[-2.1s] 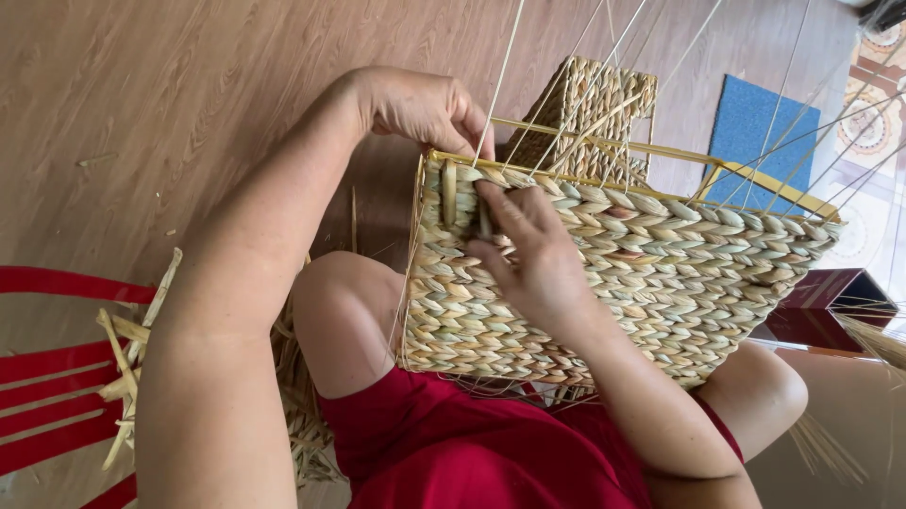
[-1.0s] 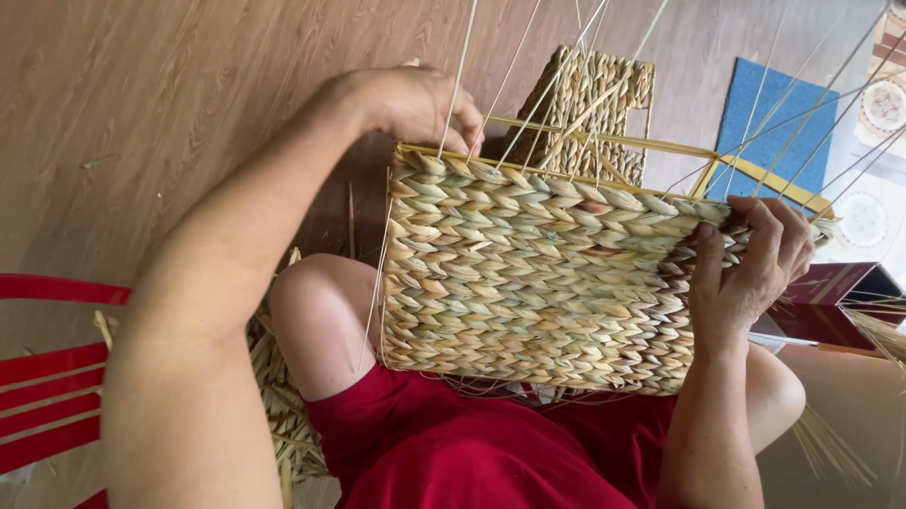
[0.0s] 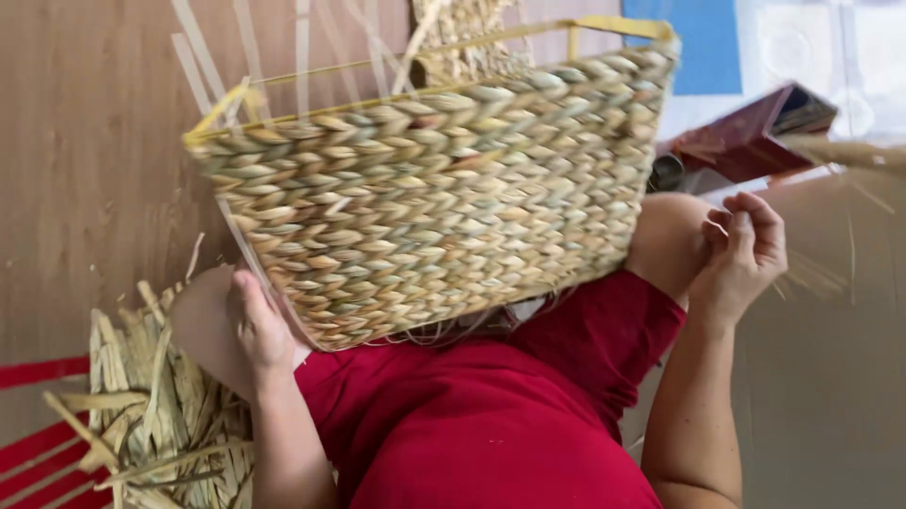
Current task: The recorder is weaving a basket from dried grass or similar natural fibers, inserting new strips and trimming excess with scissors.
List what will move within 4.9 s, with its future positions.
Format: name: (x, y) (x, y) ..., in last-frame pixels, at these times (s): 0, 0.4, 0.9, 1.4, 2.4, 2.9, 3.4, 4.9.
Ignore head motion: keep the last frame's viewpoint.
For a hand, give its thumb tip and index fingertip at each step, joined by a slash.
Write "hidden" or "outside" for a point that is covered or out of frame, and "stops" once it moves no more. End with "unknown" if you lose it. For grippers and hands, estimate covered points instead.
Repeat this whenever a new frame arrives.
woven basket with yellow frame: (439, 205) (417, 194) (428, 201) (425, 202) (416, 211) (386, 202) (385, 206) (432, 187)
metal scissors: hidden hidden hidden hidden (712, 368) (673, 215) (649, 200) (406, 213)
left hand: (237, 272)/(267, 242) (235, 277)/(242, 255) (242, 274)/(247, 251) (239, 269)/(245, 253) (205, 289)/(159, 274) (600, 175)/(612, 133) (633, 144)/(611, 146) (309, 195)/(298, 199)
right hand: (745, 212)/(744, 201) (784, 321)/(790, 311) (661, 312)/(655, 316) (669, 309)/(669, 308) (705, 356)/(727, 345) (672, 257)/(708, 209) (653, 241)/(678, 189) (440, 247)/(411, 197)

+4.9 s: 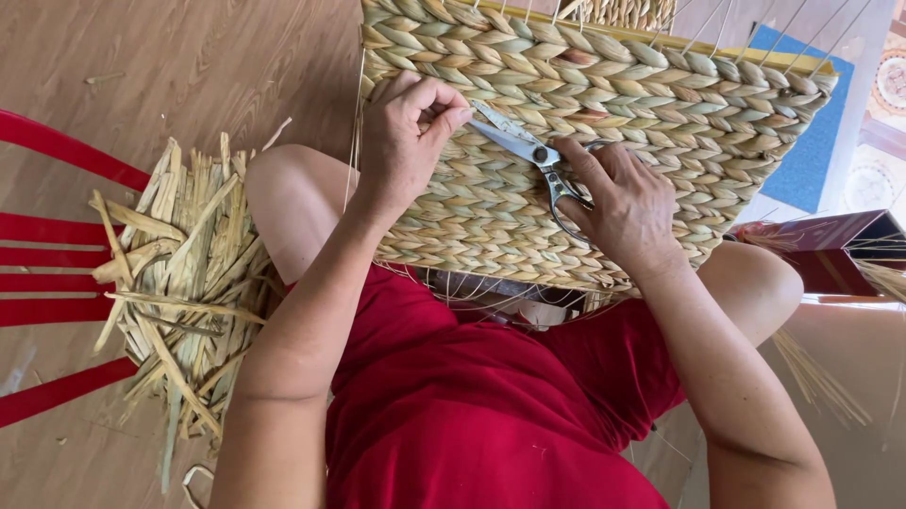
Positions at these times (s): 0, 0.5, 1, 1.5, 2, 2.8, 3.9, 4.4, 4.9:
woven basket with yellow frame: (566, 141) (571, 152) (550, 170) (546, 175) (544, 176) (540, 157) (588, 158) (520, 30) (569, 162)
metal scissors: (542, 154) (626, 181) (782, 257) (725, 273) (668, 304) (650, 281) (766, 274) (812, 327) (837, 334)
left hand: (469, 105)/(458, 105) (349, 84)/(344, 87) (367, 196)/(363, 194) (362, 177)/(354, 180) (589, 245)/(604, 234) (619, 232)/(609, 226) (394, 46)/(416, 53) (555, 8)/outside (567, 261)/(585, 267)
right hand: (558, 199)/(559, 139) (614, 224)/(635, 177) (735, 273)/(778, 260) (700, 301)/(739, 274) (665, 348)/(692, 304) (651, 324)/(674, 277) (736, 300)/(768, 276) (770, 346)/(802, 327) (786, 348)/(821, 331)

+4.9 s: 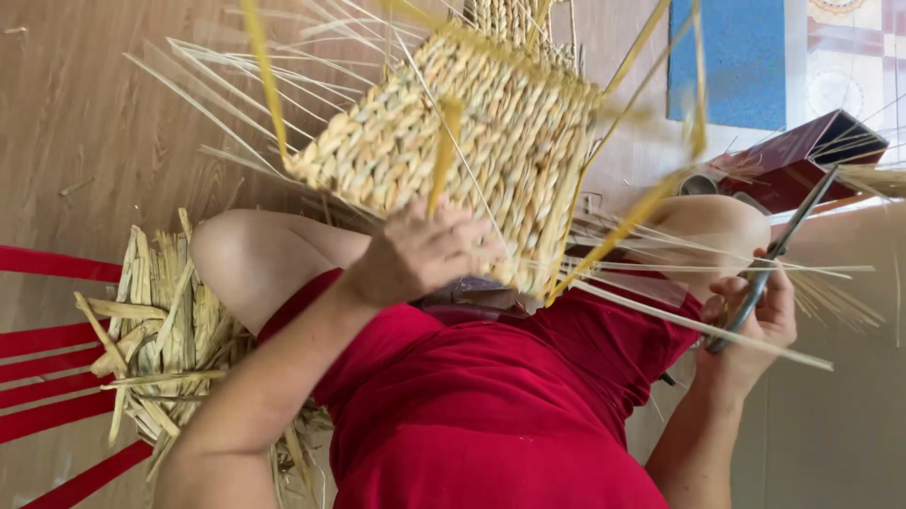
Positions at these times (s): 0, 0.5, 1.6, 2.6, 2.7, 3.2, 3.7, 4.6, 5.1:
woven basket with yellow frame: (460, 148) (458, 163) (429, 151) (439, 162) (439, 162) (442, 161) (440, 156) (443, 157) (448, 163)
metal scissors: (772, 254) (747, 263) (775, 146) (823, 256) (798, 308) (456, 306) (411, 295) (408, 294) (478, 297)
long dried fiber strip: hidden (656, 194) (464, 268) (502, 287) (502, 287) (502, 287) (447, 235) (459, 241) (450, 220)
left hand: (488, 240)/(505, 242) (439, 283)/(457, 282) (297, 251)/(254, 232) (253, 207)/(209, 182) (241, 197)/(238, 181) (381, 266)/(375, 244) (372, 264)/(375, 249) (376, 258)/(381, 248) (400, 257)/(392, 243)
right hand: (730, 279)/(758, 255) (726, 279)/(735, 262) (788, 107)/(804, 74) (833, 233)/(828, 229) (797, 279)/(785, 276) (478, 349)/(463, 292) (437, 333)/(420, 284) (432, 331)/(415, 279) (492, 342)/(486, 282)

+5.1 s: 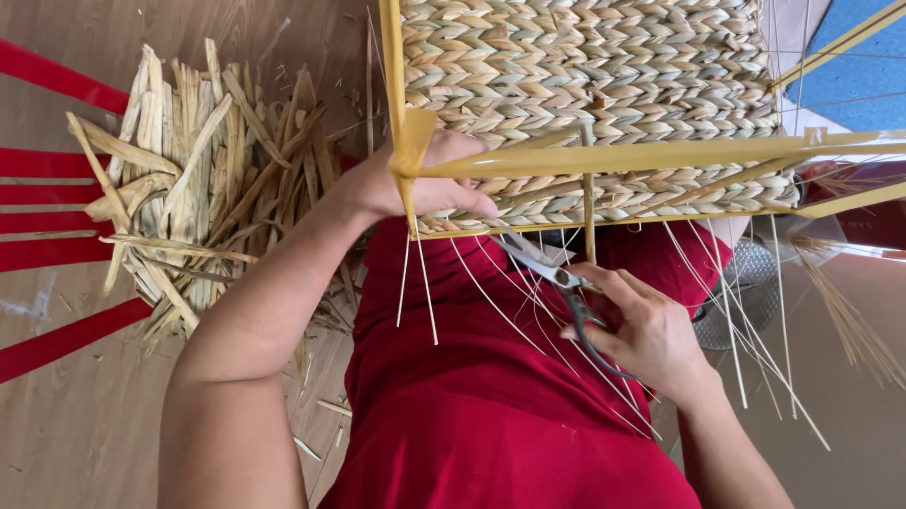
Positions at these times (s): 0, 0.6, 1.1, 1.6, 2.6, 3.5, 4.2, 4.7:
woven basket with yellow frame: (587, 106) (599, 104) (593, 101) (586, 99) (604, 124) (553, 165) (605, 152) (584, 155)
metal scissors: (562, 277) (560, 268) (530, 252) (589, 250) (714, 350) (812, 349) (737, 410) (531, 138)
long dried fiber strip: (587, 191) (586, 193) (578, 210) (471, 206) (84, 272) stops
left hand: (495, 208)/(486, 185) (508, 213)/(486, 202) (497, 216)/(491, 208) (319, 169)/(334, 145) (284, 187)/(332, 149) (278, 343)/(271, 236) (323, 359)/(327, 206) (373, 76)/(359, 27)
right hand: (563, 332)/(577, 264) (566, 321)/(574, 257) (547, 302)/(547, 243) (582, 291)/(596, 242) (685, 368)/(711, 316) (779, 386)/(812, 342) (735, 450)/(761, 391) (546, 195)/(556, 120)

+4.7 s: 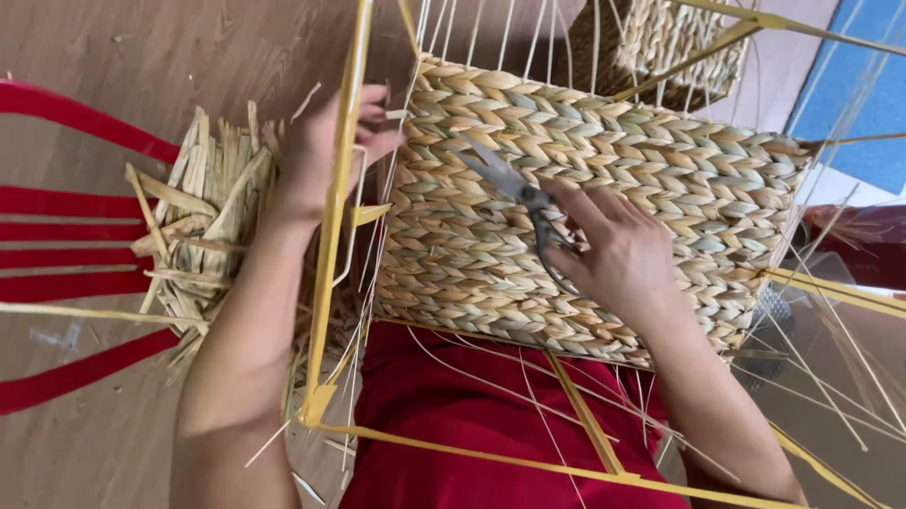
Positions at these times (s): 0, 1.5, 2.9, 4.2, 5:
woven basket with yellow frame: (580, 212) (586, 212) (604, 217) stops
metal scissors: (531, 195) (536, 246) (573, 246) (576, 239) (541, 266)
left hand: (389, 138)/(378, 97) (434, 222)/(431, 197) (487, 144)/(505, 130) (372, 92)/(369, 83) (463, 224)/(455, 217)
right hand: (545, 247)/(553, 180) (548, 286)/(547, 229) (580, 292)/(591, 234) (581, 284)/(594, 226) (554, 310)/(552, 248)

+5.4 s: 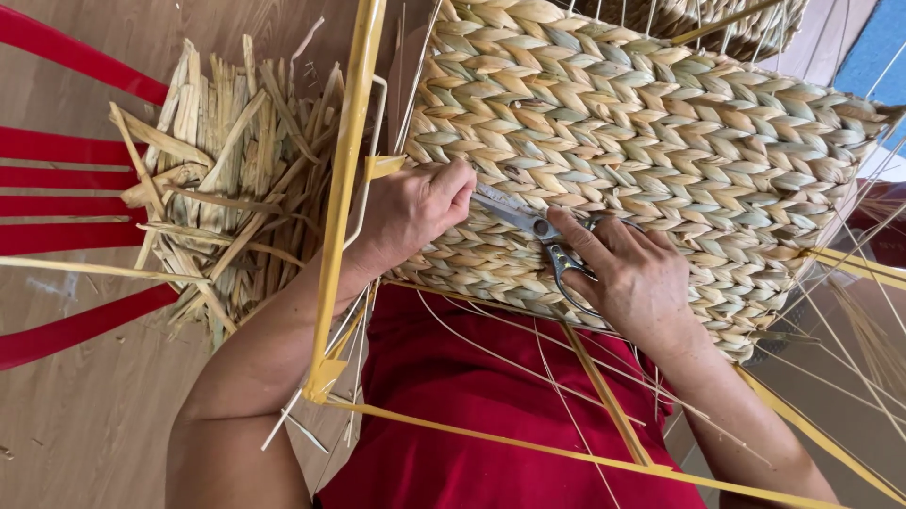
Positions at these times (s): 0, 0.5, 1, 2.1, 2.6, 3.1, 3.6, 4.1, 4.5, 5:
metal scissors: (541, 226) (564, 235) (547, 257) (571, 281) (538, 269) (616, 276) (579, 271) (562, 266) (693, 223) (684, 193)
left hand: (465, 185)/(457, 190) (448, 197)/(449, 200) (462, 218)/(449, 215) (485, 244)/(479, 240) (489, 229)/(480, 224) (522, 236)/(522, 227) (506, 231)/(505, 231) (511, 236)/(514, 230) (589, 127)/(587, 98) (646, 120)/(631, 118)
right hand: (561, 284)/(554, 210) (576, 278)/(582, 222) (569, 300)/(559, 236) (600, 323)/(582, 264) (568, 313)/(544, 250) (625, 319)/(628, 258) (600, 319)/(589, 253) (584, 317)/(575, 251) (683, 276)/(717, 214) (676, 248)/(708, 185)

